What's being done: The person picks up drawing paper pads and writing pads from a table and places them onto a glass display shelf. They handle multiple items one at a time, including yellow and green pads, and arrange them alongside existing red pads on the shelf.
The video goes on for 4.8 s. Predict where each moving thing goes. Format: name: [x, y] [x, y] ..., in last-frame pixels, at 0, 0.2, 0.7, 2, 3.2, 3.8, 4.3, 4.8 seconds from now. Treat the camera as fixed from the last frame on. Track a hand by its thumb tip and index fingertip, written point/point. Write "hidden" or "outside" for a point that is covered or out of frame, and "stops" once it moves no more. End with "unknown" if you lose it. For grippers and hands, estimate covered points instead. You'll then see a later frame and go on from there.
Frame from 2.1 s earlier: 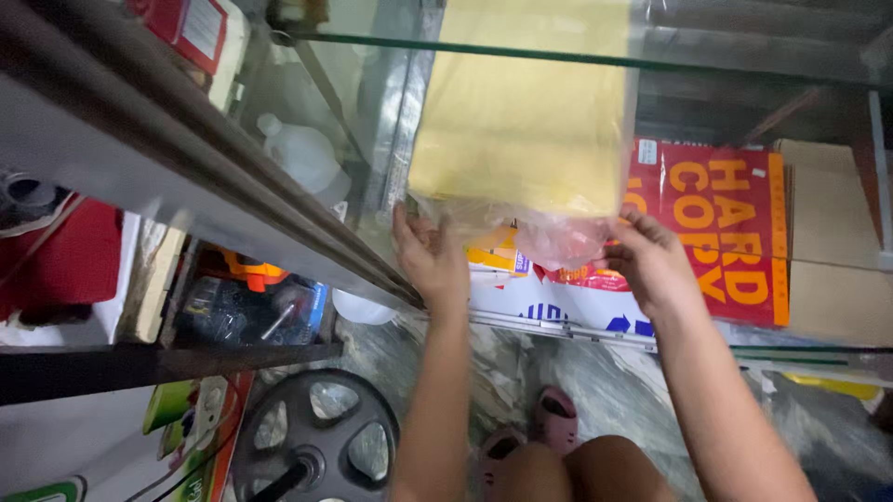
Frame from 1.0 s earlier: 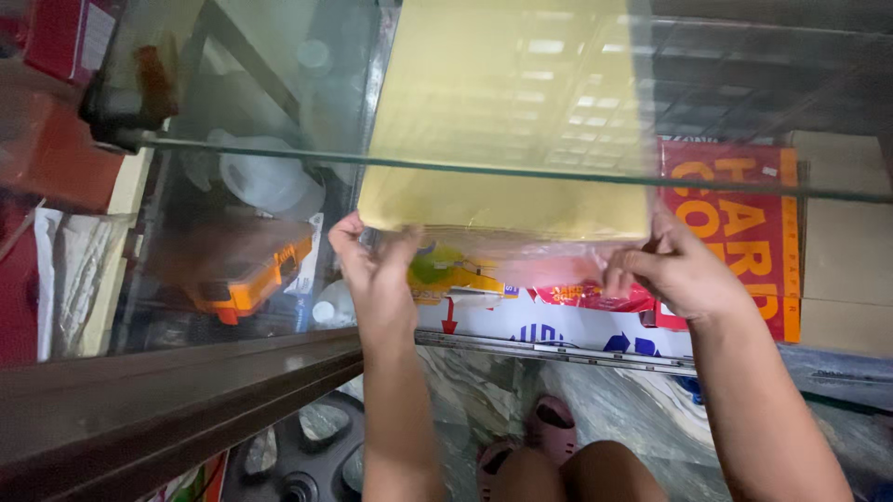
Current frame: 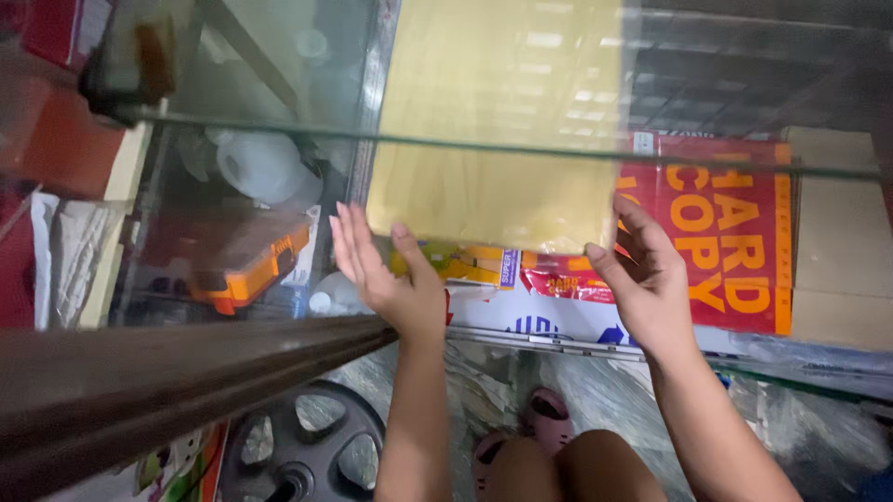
pale yellow paper pack in plastic wrap: [502, 112] [497, 127] [510, 146] [510, 146] hidden hidden hidden hidden
left hand: [397, 228]/[355, 206] [415, 257]/[395, 236] [505, 357]/[484, 330] unknown
right hand: [593, 252]/[612, 203] [600, 273]/[612, 228] [644, 334]/[640, 317] unknown

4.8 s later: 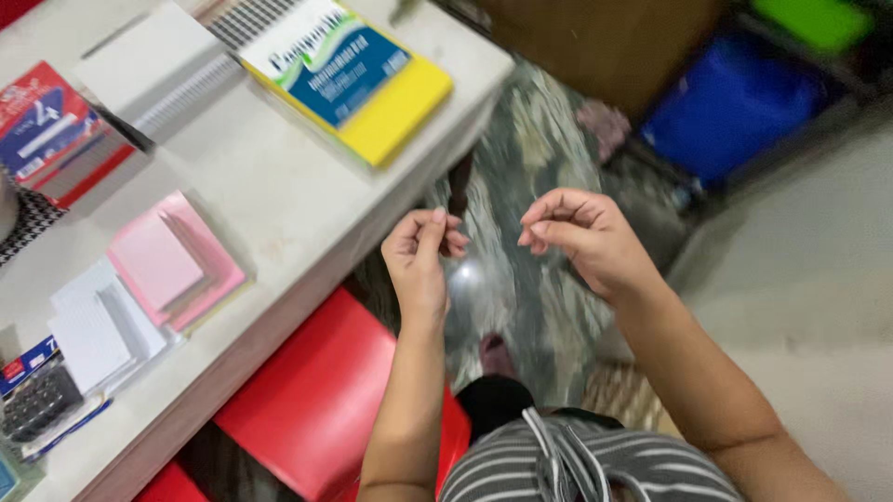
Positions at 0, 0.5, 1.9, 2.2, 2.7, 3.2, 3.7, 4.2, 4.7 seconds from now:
stack of Easywrite and yellow writing pads: [342, 72] [342, 72] [353, 76] [352, 82] [343, 98] [343, 100] [331, 120] [276, 167] [269, 169]
left hand: [437, 211]/[450, 220] [371, 114]/[386, 124] [314, 91]/[313, 99] [319, 103]/[313, 114] [298, 113]/[299, 130] [299, 109]/[301, 125] [283, 132]/[282, 142] [223, 182]/[230, 188] [211, 181]/[217, 196]
right hand: [540, 226]/[532, 218] [453, 82]/[445, 78] [377, 44]/[375, 35] [375, 45]/[377, 33] [371, 64]/[381, 58] [374, 70]/[386, 72] [357, 90]/[364, 85] [307, 134]/[318, 129] [300, 140]/[307, 129]

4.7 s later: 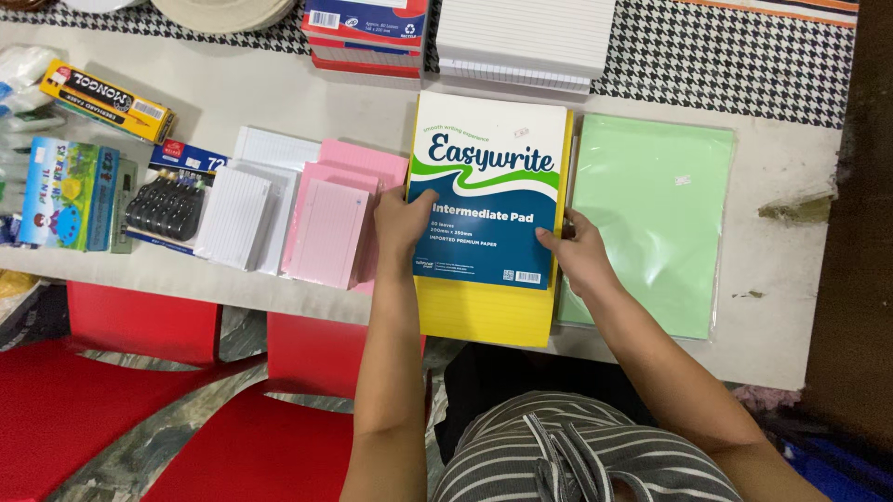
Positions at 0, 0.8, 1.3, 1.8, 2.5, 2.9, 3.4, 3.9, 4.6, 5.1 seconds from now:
stack of Easywrite and yellow writing pads: [486, 218] [505, 216] stops
green paper pack in plastic wrap: [647, 223] [647, 223] [647, 223] [632, 226] [628, 226] [626, 226] [654, 228] [667, 231] [612, 240] [449, 356]
left hand: [432, 193]/[424, 194] [503, 203]/[484, 192] [620, 245]/[573, 203] [624, 247]/[587, 208] [622, 252]/[582, 210] [618, 252]/[578, 211] [620, 247]/[579, 202] [640, 228]/[597, 222] [574, 295]/[546, 264] [424, 455]/[391, 437]
right hand: [538, 229]/[557, 210] [588, 223]/[598, 214] [680, 235]/[738, 217] [688, 239]/[715, 229] [687, 238]/[709, 214] [692, 221]/[692, 210] [719, 239]/[733, 203] [738, 243]/[749, 210] [698, 258]/[696, 198] [500, 360]/[480, 303]

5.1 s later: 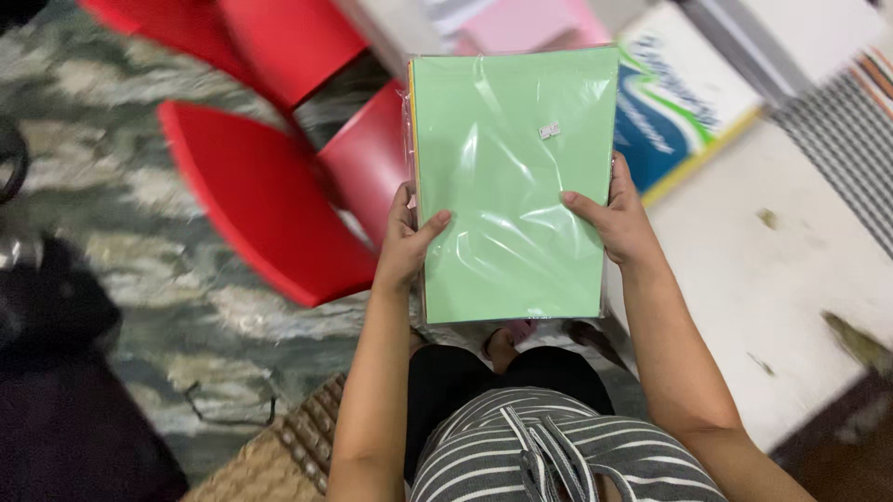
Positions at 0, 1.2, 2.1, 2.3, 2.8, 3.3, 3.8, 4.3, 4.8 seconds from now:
green paper pack in plastic wrap: [512, 187] outside outside outside outside outside outside outside outside
left hand: [449, 213]/[435, 185] outside outside outside outside outside outside outside outside
right hand: [564, 197]/[585, 149] outside outside outside outside outside outside outside outside

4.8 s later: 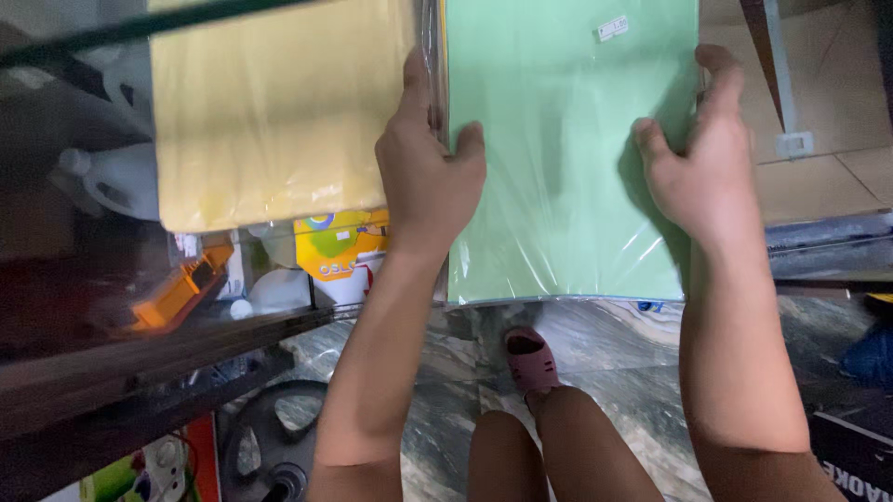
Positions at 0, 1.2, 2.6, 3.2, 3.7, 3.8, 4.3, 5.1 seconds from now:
green paper pack in plastic wrap: [569, 128] [573, 72] [550, 35] [549, 33] [545, 31] [545, 32] [546, 36] [551, 27]
left hand: [470, 130]/[418, 50] [501, 104]/[486, 17] [538, 189]/[554, 152] [510, 187]/[533, 154] [519, 180]/[536, 149] [518, 182]/[534, 151] [511, 182]/[520, 157] [527, 175]/[533, 148]
right hand: [645, 126]/[706, 51] [682, 205]/[725, 171] [622, 180]/[663, 124] [624, 175]/[656, 122] [616, 168]/[658, 119] [623, 171]/[664, 124] [641, 161]/[665, 128] [640, 157]/[669, 124]

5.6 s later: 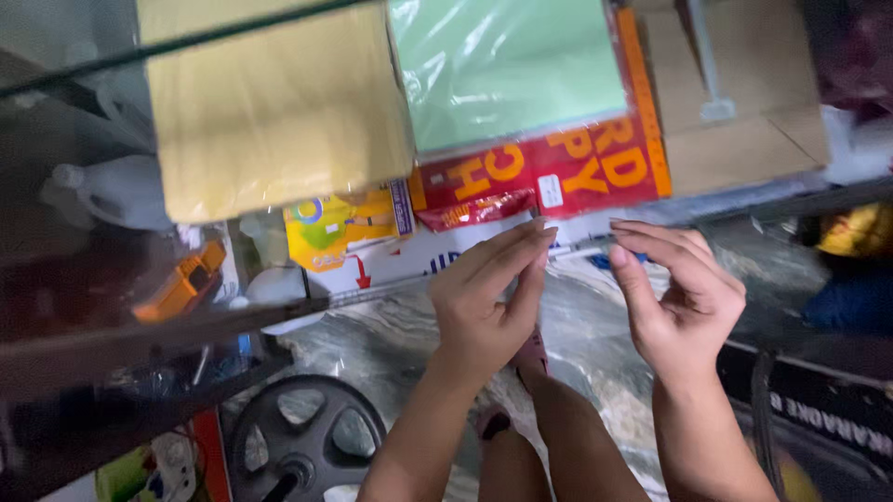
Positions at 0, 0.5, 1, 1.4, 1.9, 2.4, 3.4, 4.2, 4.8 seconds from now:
right hand: [614, 250]/[623, 239] outside unknown

